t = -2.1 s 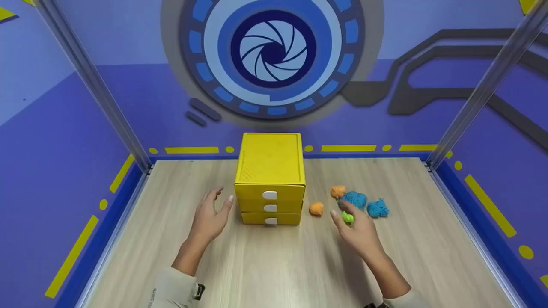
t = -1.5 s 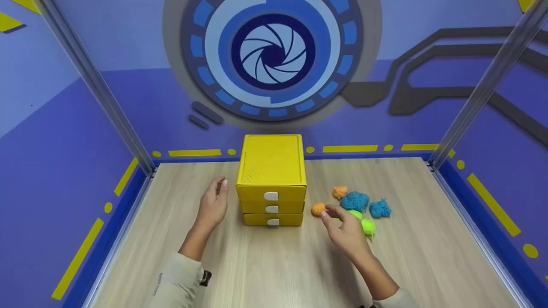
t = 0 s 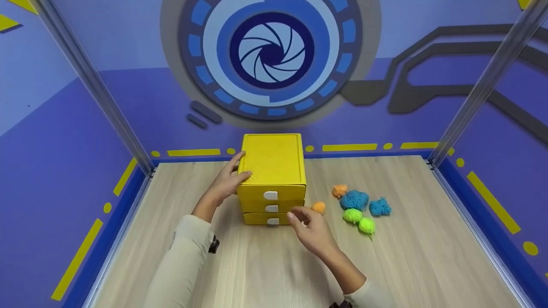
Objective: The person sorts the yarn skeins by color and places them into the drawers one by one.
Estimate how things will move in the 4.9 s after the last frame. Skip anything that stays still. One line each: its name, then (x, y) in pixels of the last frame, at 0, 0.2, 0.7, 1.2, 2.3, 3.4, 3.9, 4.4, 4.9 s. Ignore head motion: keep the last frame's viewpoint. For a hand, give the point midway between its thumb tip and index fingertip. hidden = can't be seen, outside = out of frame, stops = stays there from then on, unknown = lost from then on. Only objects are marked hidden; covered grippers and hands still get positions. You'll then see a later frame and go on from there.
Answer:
right hand: (292, 215) (290, 213) (284, 206) (280, 202) (278, 199) (278, 200) (279, 202) (278, 205) (278, 208)

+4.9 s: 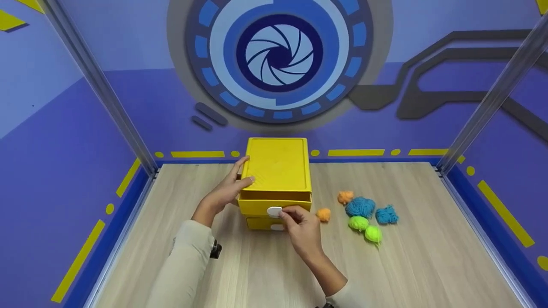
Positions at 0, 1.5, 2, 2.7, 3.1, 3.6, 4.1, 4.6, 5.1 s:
yellow plastic drawer with white handle: (275, 205) (274, 217) (274, 220) stops
right hand: (283, 215) (282, 241) (284, 246) (285, 249) unknown

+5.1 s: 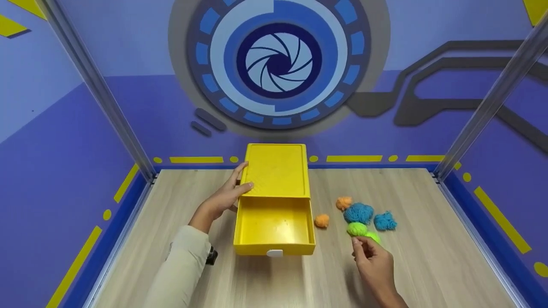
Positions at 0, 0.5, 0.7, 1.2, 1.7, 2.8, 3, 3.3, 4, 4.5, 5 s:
neon green yarn ball: (372, 240) (372, 240) (372, 240) (372, 240) (372, 240) (370, 239) (369, 240) (369, 241) (371, 237) (369, 230) (355, 226)
right hand: (354, 241) (361, 241) (364, 241) (370, 240) (375, 244) (370, 241) (369, 242) (369, 242) (370, 237) (366, 230) (354, 227)

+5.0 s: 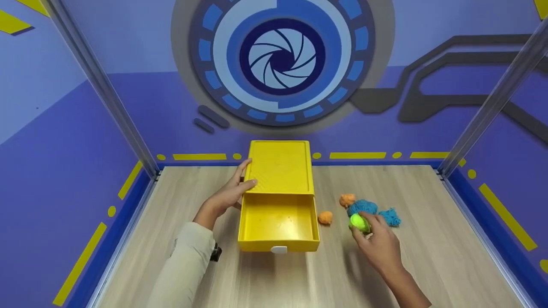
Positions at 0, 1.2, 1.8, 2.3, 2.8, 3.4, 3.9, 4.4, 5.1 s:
neon green yarn ball: (359, 222) (316, 205) (280, 205) (266, 216) (262, 221) (260, 222) (264, 232) stops
right hand: (357, 223) (314, 207) (277, 209) (264, 220) (260, 227) (258, 220) (270, 210) (316, 199) (351, 212)

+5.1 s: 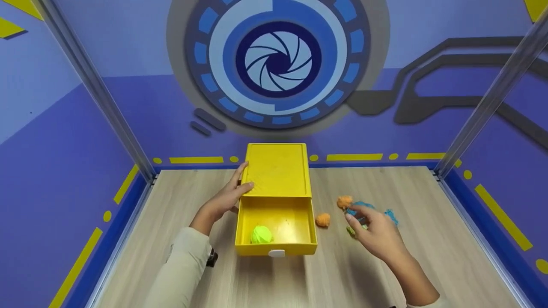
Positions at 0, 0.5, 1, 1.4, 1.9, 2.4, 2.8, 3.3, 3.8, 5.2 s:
neon green yarn ball: (355, 230) (355, 230) (355, 230) (357, 228) (356, 228) (355, 230) (355, 230) (355, 231) (356, 230) (343, 212)
right hand: (348, 214) (355, 226) (360, 227) (358, 229) (357, 231) (356, 233) (356, 233) (356, 233) (357, 232) (344, 216)

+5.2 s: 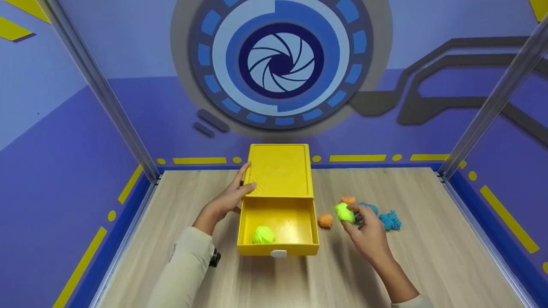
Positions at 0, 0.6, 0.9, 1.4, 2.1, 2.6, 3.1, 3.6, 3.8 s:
neon green yarn ball: (345, 213) (333, 208) (326, 206) (311, 206) (292, 214) (290, 222) (289, 225) stops
right hand: (346, 217) (334, 212) (329, 211) (313, 211) (296, 219) (293, 226) stops

